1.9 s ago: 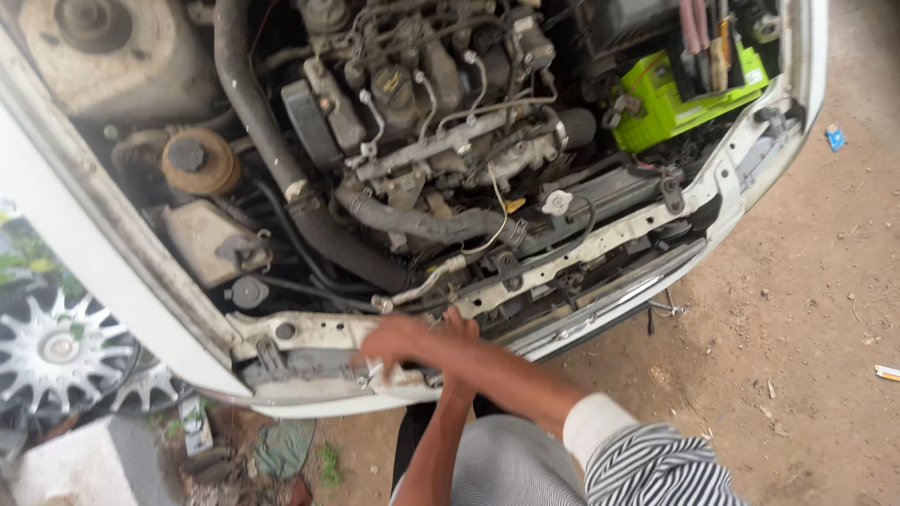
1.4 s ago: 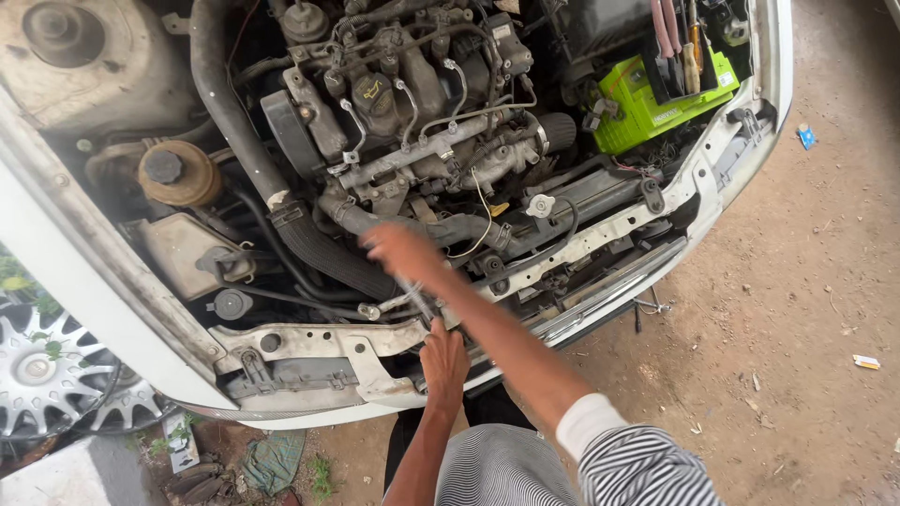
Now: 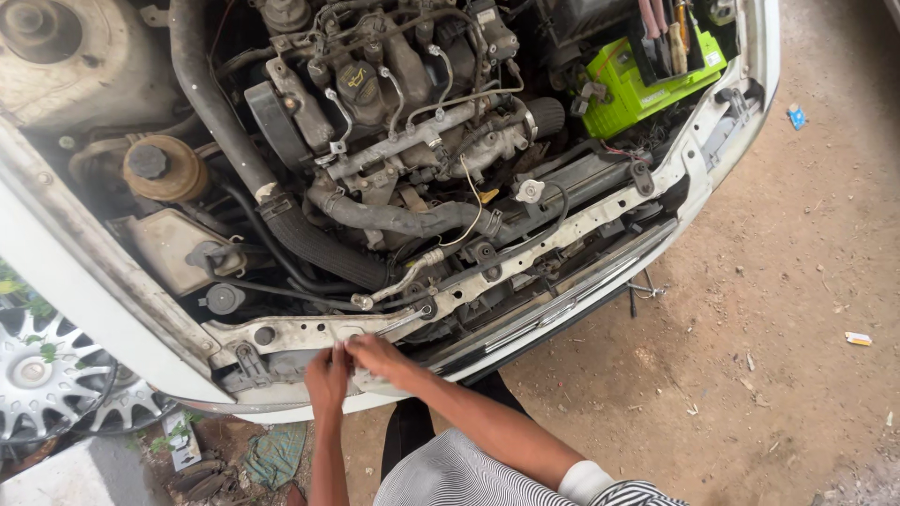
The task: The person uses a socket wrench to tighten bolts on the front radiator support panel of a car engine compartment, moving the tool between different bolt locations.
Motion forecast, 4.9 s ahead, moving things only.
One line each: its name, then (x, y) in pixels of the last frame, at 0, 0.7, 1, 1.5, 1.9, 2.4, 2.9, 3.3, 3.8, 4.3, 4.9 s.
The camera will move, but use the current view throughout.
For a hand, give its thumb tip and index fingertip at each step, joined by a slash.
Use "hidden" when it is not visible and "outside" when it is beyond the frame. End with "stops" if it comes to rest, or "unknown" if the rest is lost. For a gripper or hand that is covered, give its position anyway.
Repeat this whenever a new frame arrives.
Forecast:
silver socket wrench: (391, 327) (369, 308) (411, 289) (460, 329) (392, 354) (410, 291) (463, 330) (392, 350) (418, 289) (455, 336) (376, 305)
left hand: (338, 342)/(347, 359) (319, 286)/(306, 308) (404, 216)/(396, 228) (521, 366)/(511, 353) (360, 400)/(363, 393) (390, 232)/(379, 213) (509, 366)/(513, 356) (366, 401)/(371, 386) (394, 228)/(387, 206) (494, 382)/(504, 363) (337, 303)/(328, 287)
right hand: (347, 342)/(349, 362) (471, 366)/(479, 382) (477, 358)/(482, 371) (526, 360)/(524, 369) (517, 363)/(518, 375) (514, 365)/(514, 378) (524, 369)/(525, 380) (516, 370)/(520, 384) (520, 371)/(521, 384) (523, 373)/(522, 384) (516, 374)/(518, 387)

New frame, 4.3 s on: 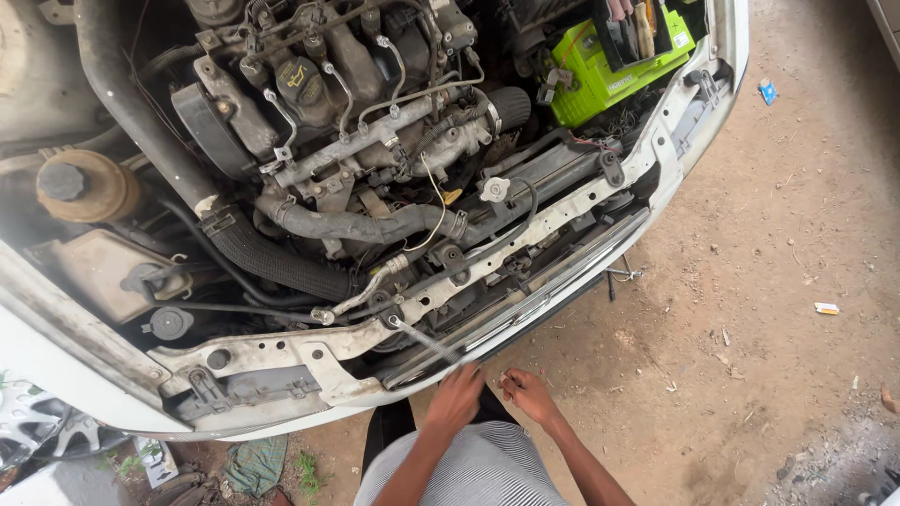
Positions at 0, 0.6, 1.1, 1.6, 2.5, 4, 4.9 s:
silver socket wrench: (430, 343) (341, 319) (361, 294) (381, 269) (380, 361) (365, 363) (430, 344)
left hand: (472, 390)/(482, 369) (297, 319)/(286, 304) (339, 244)/(311, 246) (374, 227)/(360, 233) (370, 422)/(362, 395) (335, 420)/(334, 407) (479, 382)/(482, 368)

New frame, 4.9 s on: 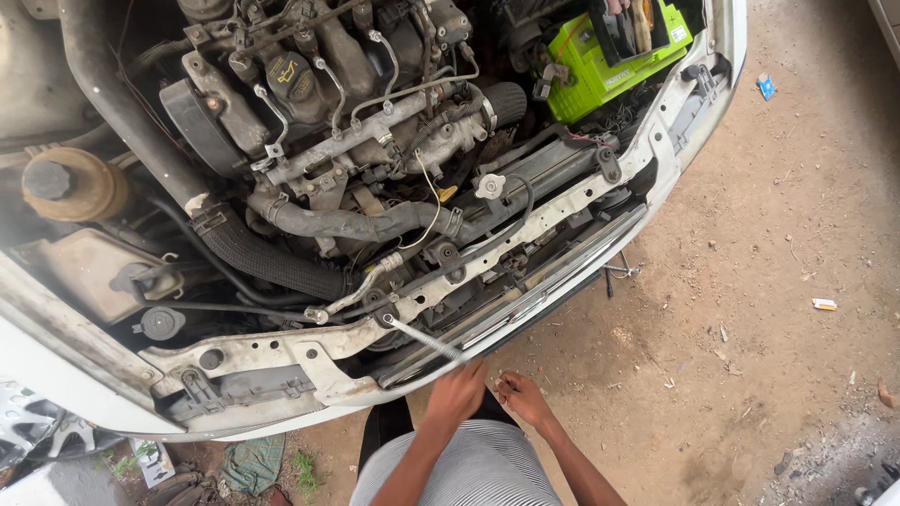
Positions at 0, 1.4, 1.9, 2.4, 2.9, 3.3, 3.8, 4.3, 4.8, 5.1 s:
silver socket wrench: (427, 342) (416, 353) (332, 328) (396, 290) (405, 365) (350, 358) (340, 293) (431, 317) (438, 372) (424, 350)
left hand: (477, 379)/(480, 365) (462, 405)/(464, 396) (281, 340)/(260, 323) (428, 231)/(433, 221) (420, 433)/(439, 412) (324, 413)/(316, 399) (294, 255)/(277, 252) (487, 327)/(486, 322) (471, 433)/(482, 421) (453, 440)/(469, 422)
right hand: (498, 381)/(500, 395) (495, 380)/(495, 393) (494, 382)/(494, 395) (494, 381)/(496, 393) (493, 384)/(493, 397) (493, 390)/(495, 404) (497, 386)/(500, 400) (496, 386)/(500, 401) (465, 379)/(454, 385) (445, 374)/(438, 359)

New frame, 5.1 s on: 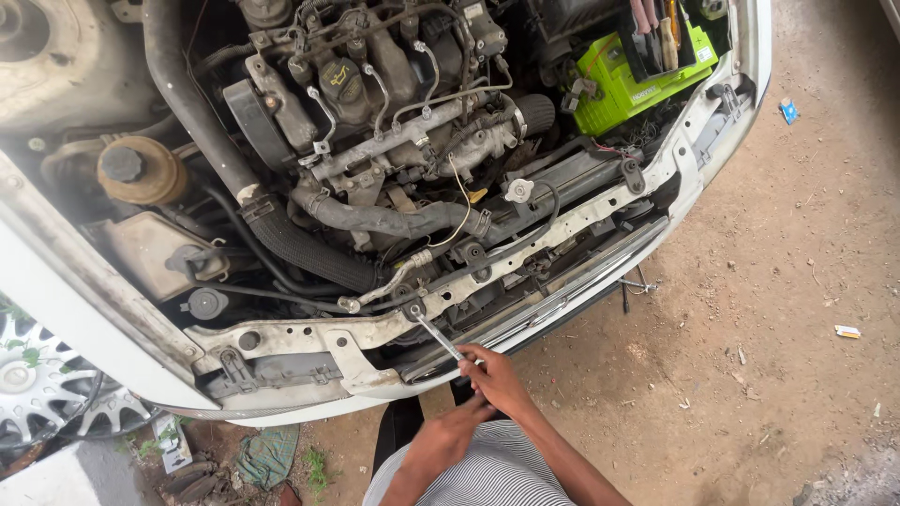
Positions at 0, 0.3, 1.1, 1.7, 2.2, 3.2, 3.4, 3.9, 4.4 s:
silver socket wrench: (443, 342) (450, 331) (442, 329) (447, 313) (424, 345) (402, 293) (418, 288) (450, 336) (443, 354)
left hand: (468, 429)/(484, 413) (405, 350)/(406, 340) (413, 310)/(401, 323) (415, 307)/(401, 319) (413, 309)/(394, 317) (380, 229)/(371, 221) (451, 235)/(451, 222) (494, 374)/(499, 362) (468, 411)/(477, 395)
right hand: (462, 366)/(456, 351) (471, 352)/(470, 343) (467, 348)/(461, 338) (476, 318)/(471, 314) (431, 377)/(427, 375) (413, 366)/(408, 383) (446, 371)/(439, 383) (499, 373)/(492, 367) (490, 389)/(468, 374)

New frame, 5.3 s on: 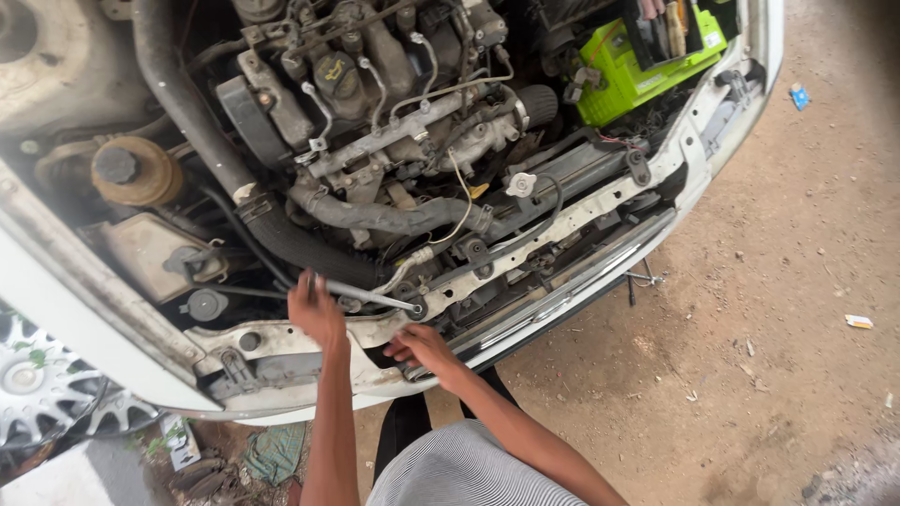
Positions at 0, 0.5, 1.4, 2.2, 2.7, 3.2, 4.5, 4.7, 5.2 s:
silver socket wrench: (366, 295) (451, 290) (471, 350) (451, 332) (450, 323) (429, 341) (368, 295) (380, 276) (407, 257)
left hand: (319, 276)/(310, 268) (502, 282)/(510, 273) (486, 424)/(496, 410) (408, 300)/(399, 307) (417, 306)/(402, 316) (420, 307)/(404, 312) (329, 265)/(314, 271) (356, 232)/(346, 228) (415, 211)/(400, 211)
right hand: (400, 332)/(395, 347) (499, 357)/(491, 363) (473, 360)/(473, 362) (475, 351)/(465, 334) (474, 339)/(464, 326) (437, 370)/(431, 366) (433, 311)/(430, 303) (451, 317)/(449, 309) (479, 319)/(476, 303)

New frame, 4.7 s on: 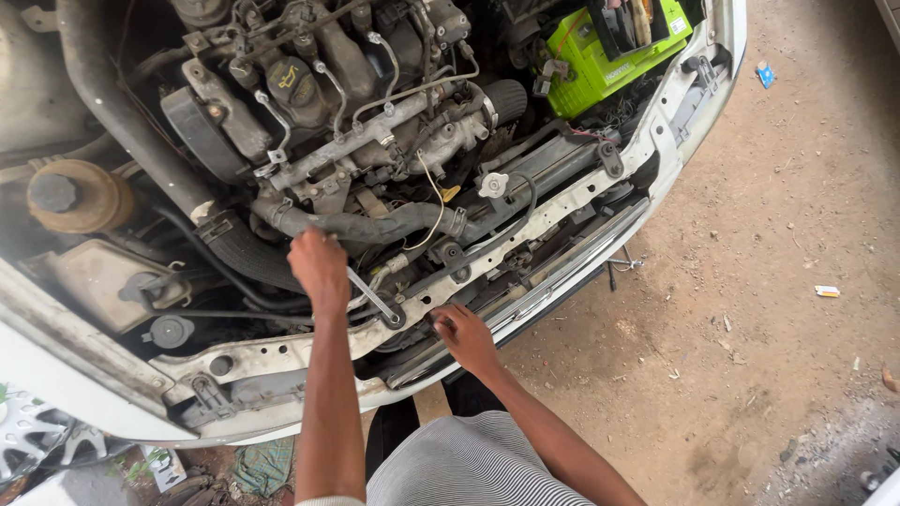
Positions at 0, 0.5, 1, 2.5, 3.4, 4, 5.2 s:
silver socket wrench: (361, 287) (387, 266) (410, 292) (435, 327) (402, 349) (373, 366) (362, 336)
left hand: (332, 242)/(322, 239) (393, 217)/(378, 218) (452, 232)/(446, 223) (382, 331)/(378, 330) (404, 314)/(389, 315) (330, 393)/(336, 411) (316, 346)/(313, 354)
right hand: (436, 324)/(434, 315) (465, 324)/(461, 308) (481, 307)/(474, 301) (459, 343)/(448, 327) (405, 373)/(402, 367) (373, 364)/(363, 378) (485, 349)/(478, 358)

